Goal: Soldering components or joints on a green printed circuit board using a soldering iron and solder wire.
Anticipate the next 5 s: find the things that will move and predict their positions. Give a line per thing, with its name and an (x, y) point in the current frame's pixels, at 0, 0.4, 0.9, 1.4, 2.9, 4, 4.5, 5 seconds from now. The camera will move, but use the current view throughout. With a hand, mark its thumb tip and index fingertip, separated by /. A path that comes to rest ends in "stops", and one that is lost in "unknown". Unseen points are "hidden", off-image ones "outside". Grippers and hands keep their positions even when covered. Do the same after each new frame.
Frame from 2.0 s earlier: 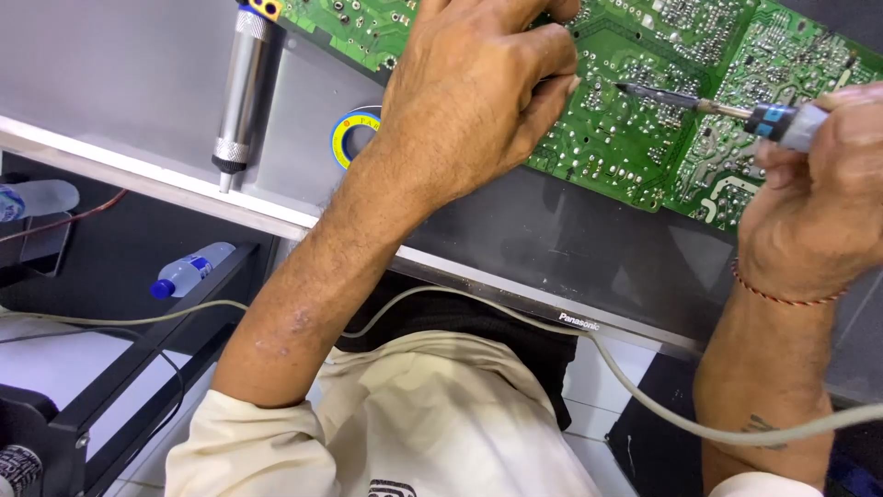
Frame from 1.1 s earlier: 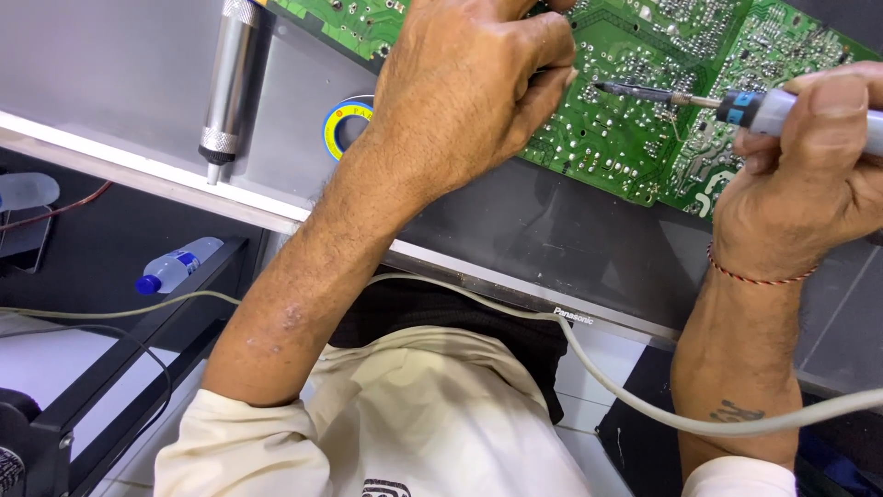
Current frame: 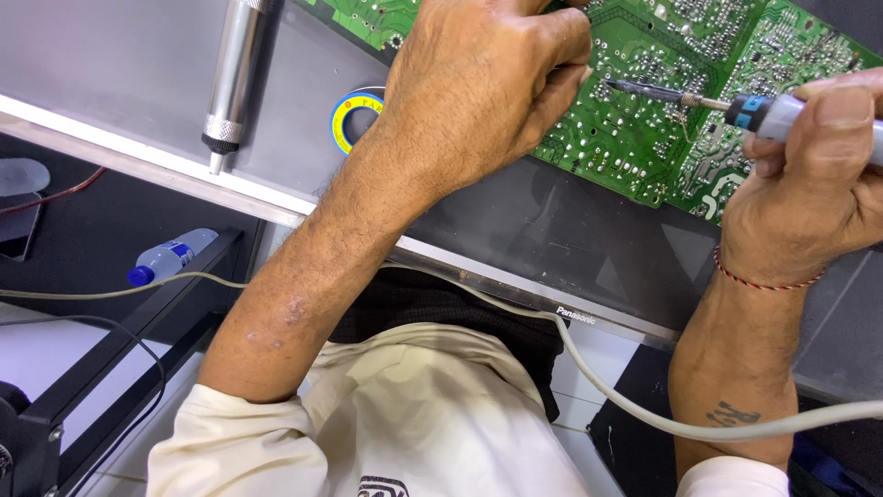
right hand: (848, 104)/(800, 108) (843, 111)/(804, 107) (833, 122)/(806, 108) (842, 115)/(807, 111) (833, 114)/(804, 112) (836, 127)/(809, 113) (843, 112)/(809, 106) (837, 117)/(805, 110)

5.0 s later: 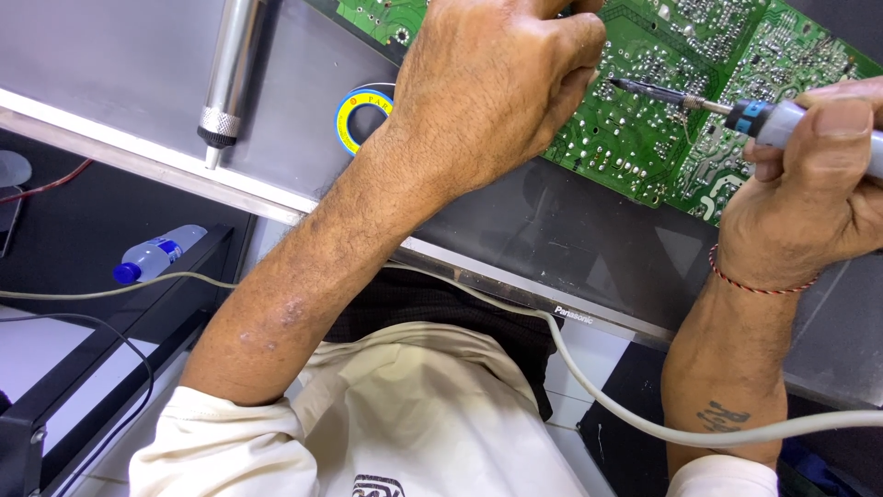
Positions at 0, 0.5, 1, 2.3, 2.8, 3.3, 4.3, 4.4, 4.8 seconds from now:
left hand: (573, 56)/(558, 63) (563, 62)/(554, 73) (572, 53)/(555, 66) (575, 37)/(551, 61) (574, 38)/(550, 64) (585, 44)/(564, 54) (611, 40)/(615, 52) (612, 40)/(607, 55) (605, 55)/(599, 60)
right hand: (837, 120)/(803, 113) (839, 121)/(805, 119) (841, 114)/(802, 112) (839, 107)/(803, 105) (845, 101)/(803, 105) (858, 115)/(825, 110) (869, 107)/(816, 109) (866, 103)/(814, 110) (847, 111)/(806, 112)

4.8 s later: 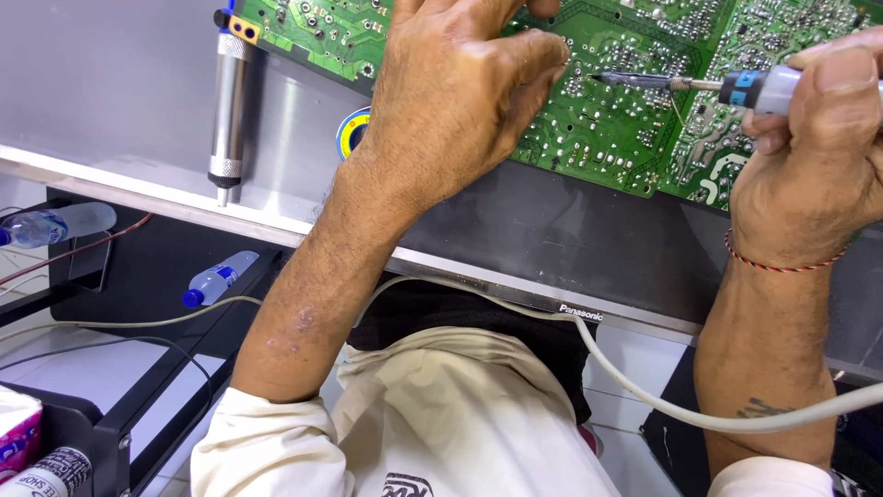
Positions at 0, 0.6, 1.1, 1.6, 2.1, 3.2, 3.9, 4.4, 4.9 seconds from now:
left hand: (555, 56)/(551, 61) (544, 56)/(551, 65) (543, 53)/(546, 67) (543, 56)/(546, 64) (545, 51)/(544, 65) (532, 53)/(530, 77) (516, 56)/(511, 89) (524, 54)/(525, 80) (521, 52)/(519, 85)

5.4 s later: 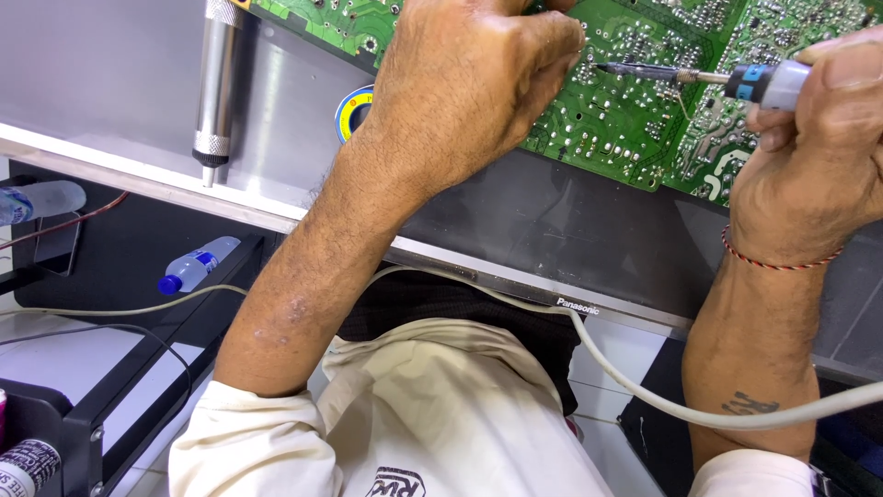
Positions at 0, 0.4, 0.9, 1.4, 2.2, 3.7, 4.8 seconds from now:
grey soldering iron with blue-black collar: (749, 83) (762, 83) (767, 81) (756, 78) stops
left hand: (544, 33)/(536, 66) (551, 39)/(555, 54) (545, 38)/(549, 53) (512, 64)/(520, 81) (517, 57)/(514, 79) (540, 35)/(546, 48) (538, 33)/(535, 52)
right hand: (841, 72)/(804, 72) (853, 77)/(817, 76) (858, 73)/(826, 67) (836, 66)/(821, 67) (834, 68)/(826, 68) (841, 76)/(812, 68) (841, 78)/(811, 68)

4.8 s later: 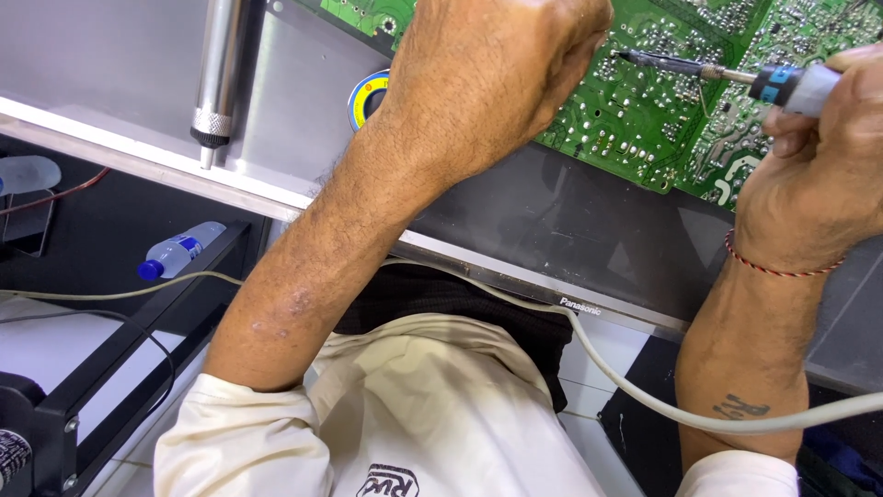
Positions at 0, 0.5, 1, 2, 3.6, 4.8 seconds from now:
grey soldering iron with blue-black collar: (775, 84) (778, 85) (778, 84) (781, 83) (792, 73) (782, 65)
left hand: (566, 24)/(560, 44) (562, 31)/(556, 58) (547, 38)/(551, 65) (579, 24)/(567, 32) (566, 11)/(573, 15) (569, 7)/(548, 44)
right hand: (863, 88)/(829, 76) (871, 84)/(831, 77) (864, 88)/(829, 80) (873, 84)/(832, 80) (875, 74)/(832, 72) (864, 79)/(824, 63)

